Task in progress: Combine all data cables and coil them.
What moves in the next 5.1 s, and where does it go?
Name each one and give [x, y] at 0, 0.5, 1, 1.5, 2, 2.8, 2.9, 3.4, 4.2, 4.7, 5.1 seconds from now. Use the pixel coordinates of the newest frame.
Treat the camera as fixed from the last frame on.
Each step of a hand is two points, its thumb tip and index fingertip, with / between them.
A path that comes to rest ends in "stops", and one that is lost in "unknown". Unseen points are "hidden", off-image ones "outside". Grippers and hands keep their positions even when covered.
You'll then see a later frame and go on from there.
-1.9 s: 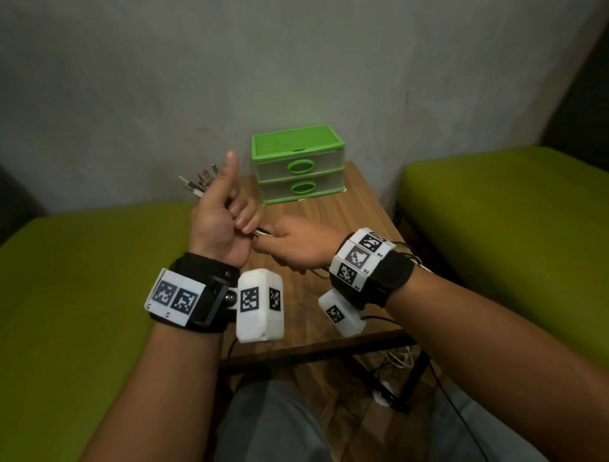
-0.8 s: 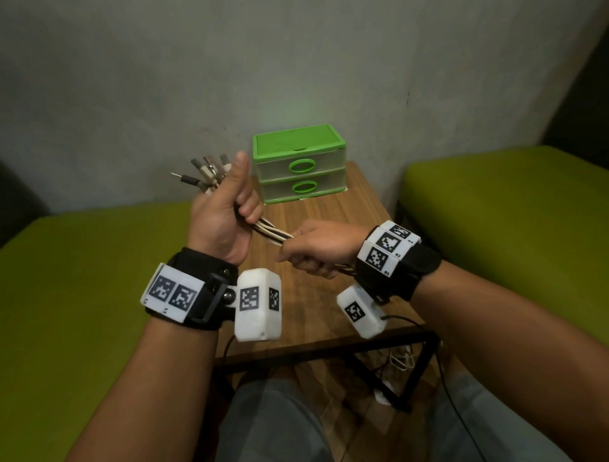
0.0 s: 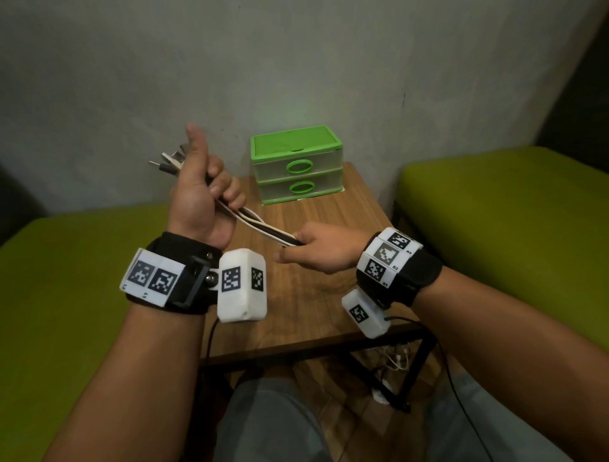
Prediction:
bundle of black and white data cables: [265, 228] [267, 235] [289, 229] [284, 231] [276, 213] [283, 217] [279, 224] [299, 219] [264, 199] [269, 205] [259, 213]
left hand: [191, 128]/[212, 175] [220, 140]/[212, 189] [320, 236]/[286, 261] [310, 228]/[304, 262] [305, 187]/[307, 206] [243, 152]/[239, 171] [244, 148]/[239, 170] [325, 225]/[316, 246] [280, 183]/[299, 217] [270, 174]/[268, 183] [236, 146]/[235, 155]
right hand: [272, 252]/[303, 263] [278, 261]/[303, 268] [305, 265]/[318, 258] [298, 233]/[310, 229] [295, 241]/[299, 242] [303, 255]/[326, 264] [308, 258]/[333, 264] [318, 221]/[334, 216] [287, 208]/[292, 218] [285, 248]/[292, 251] [296, 266]/[318, 277]

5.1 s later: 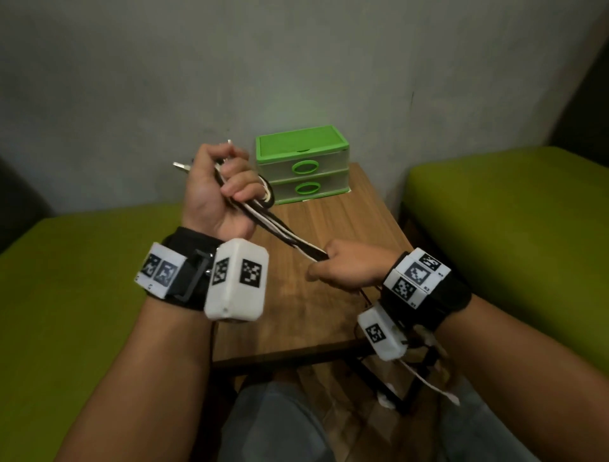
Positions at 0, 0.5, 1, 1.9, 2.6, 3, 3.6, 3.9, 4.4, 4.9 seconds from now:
bundle of black and white data cables: [265, 217] [279, 235] [307, 254] [278, 214] [260, 212] [266, 212] [247, 176] [266, 191] [265, 211] [280, 239]
left hand: [242, 149]/[240, 158] [273, 192]/[277, 200] [329, 278]/[342, 289] [279, 198]/[289, 198] [256, 168]/[248, 179] [258, 170]/[255, 167] [279, 182]/[280, 176] [302, 199]/[304, 194] [292, 209]/[290, 205] [295, 223]/[295, 220]
right hand: [302, 271]/[324, 282] [331, 279]/[357, 270] [322, 252]/[332, 242] [291, 216]/[290, 228] [287, 243]/[302, 257] [301, 243]/[299, 269] [308, 219]/[291, 279] [299, 223]/[277, 288] [292, 221]/[271, 241] [301, 193]/[269, 225]

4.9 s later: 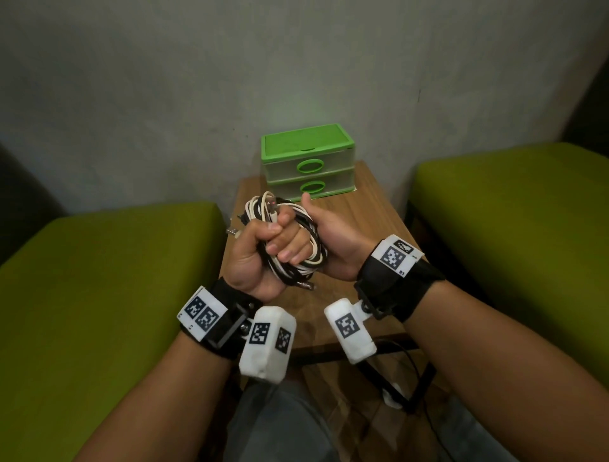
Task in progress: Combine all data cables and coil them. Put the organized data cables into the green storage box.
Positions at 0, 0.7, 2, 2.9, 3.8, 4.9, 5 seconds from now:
bundle of black and white data cables: [283, 238] [292, 232] [298, 221] [301, 225] [299, 218] [302, 223] [303, 223]
left hand: [297, 223]/[297, 219] [298, 227]/[305, 225] [294, 220]/[288, 218] [302, 223]/[299, 224] [296, 213]/[297, 212] [301, 220]/[307, 212] [304, 221]/[311, 212]
right hand: [304, 192]/[272, 225] [299, 197]/[297, 227] [334, 201]/[311, 205] [300, 215]/[291, 220] [327, 197]/[289, 210] [314, 221]/[298, 221] [309, 222]/[298, 222]

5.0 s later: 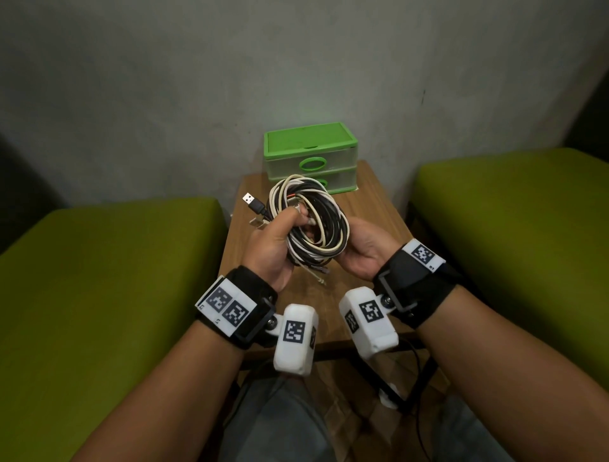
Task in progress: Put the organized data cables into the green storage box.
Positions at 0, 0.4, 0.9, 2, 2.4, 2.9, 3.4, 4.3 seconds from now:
bundle of black and white data cables: [306, 220] [304, 219] [304, 222] [304, 219] [307, 220] [303, 220] [293, 213] [289, 201]
left hand: [308, 218]/[315, 209] [305, 215]/[309, 208] [300, 218]/[304, 213] [300, 215]/[302, 210] [308, 211]/[315, 211] [308, 208]/[311, 209] [296, 201]/[301, 200] [286, 188]/[304, 189]
right hand: [313, 220]/[301, 219] [337, 197]/[306, 213] [316, 220]/[306, 219] [311, 209]/[312, 205] [321, 216]/[315, 206] [322, 216]/[320, 199] [310, 206]/[305, 199] [284, 235]/[290, 204]

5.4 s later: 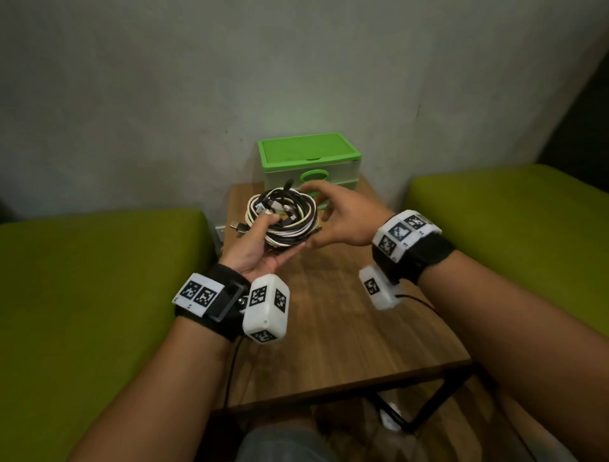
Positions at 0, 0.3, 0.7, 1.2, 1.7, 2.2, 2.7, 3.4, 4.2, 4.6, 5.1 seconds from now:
bundle of black and white data cables: [283, 215] [279, 217] [277, 214] [284, 188] [298, 152] [308, 150] [312, 149] [315, 179] [322, 178] stops
clear plastic drawer with green handle: [313, 174] [313, 174] [314, 173] [329, 177] [343, 181] [370, 168] [370, 168] [370, 168] [370, 168] [347, 174] [337, 179]
left hand: [283, 218]/[290, 216] [279, 217]/[284, 215] [277, 213]/[283, 210] [282, 188]/[291, 187] [297, 153]/[308, 156] [307, 150]/[318, 154] [317, 139]/[325, 147] [308, 174]/[297, 177] [314, 200]/[317, 189] [304, 188]/[307, 185] [286, 163]/[279, 162]
right hand: [306, 242]/[301, 190] [323, 187]/[317, 186] [317, 183]/[309, 177] [322, 187]/[319, 186] [330, 193]/[322, 195] [345, 174]/[353, 168] [320, 160]/[312, 136] [331, 181]/[332, 177] [330, 183]/[327, 182] [331, 212]/[329, 209] [320, 222]/[320, 211]

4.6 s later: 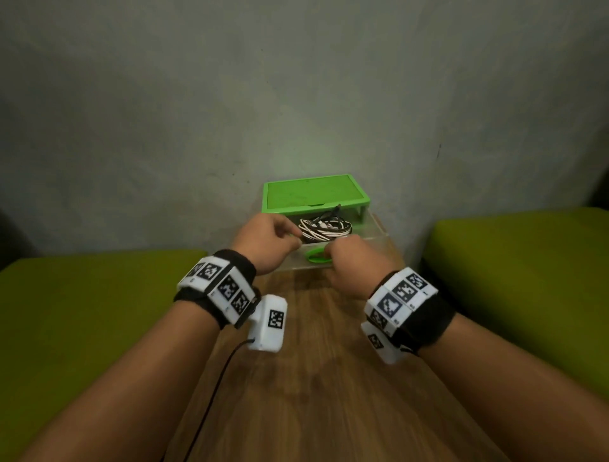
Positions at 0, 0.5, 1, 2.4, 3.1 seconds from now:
left hand: [299, 240]/[302, 236] [283, 210]/[279, 207] [281, 199]/[275, 210] [295, 210]/[279, 220] [286, 207]/[273, 220]
right hand: [328, 267]/[328, 262] [316, 278]/[319, 264] [314, 273]/[318, 262] [319, 251]/[330, 233] [322, 257]/[321, 251]

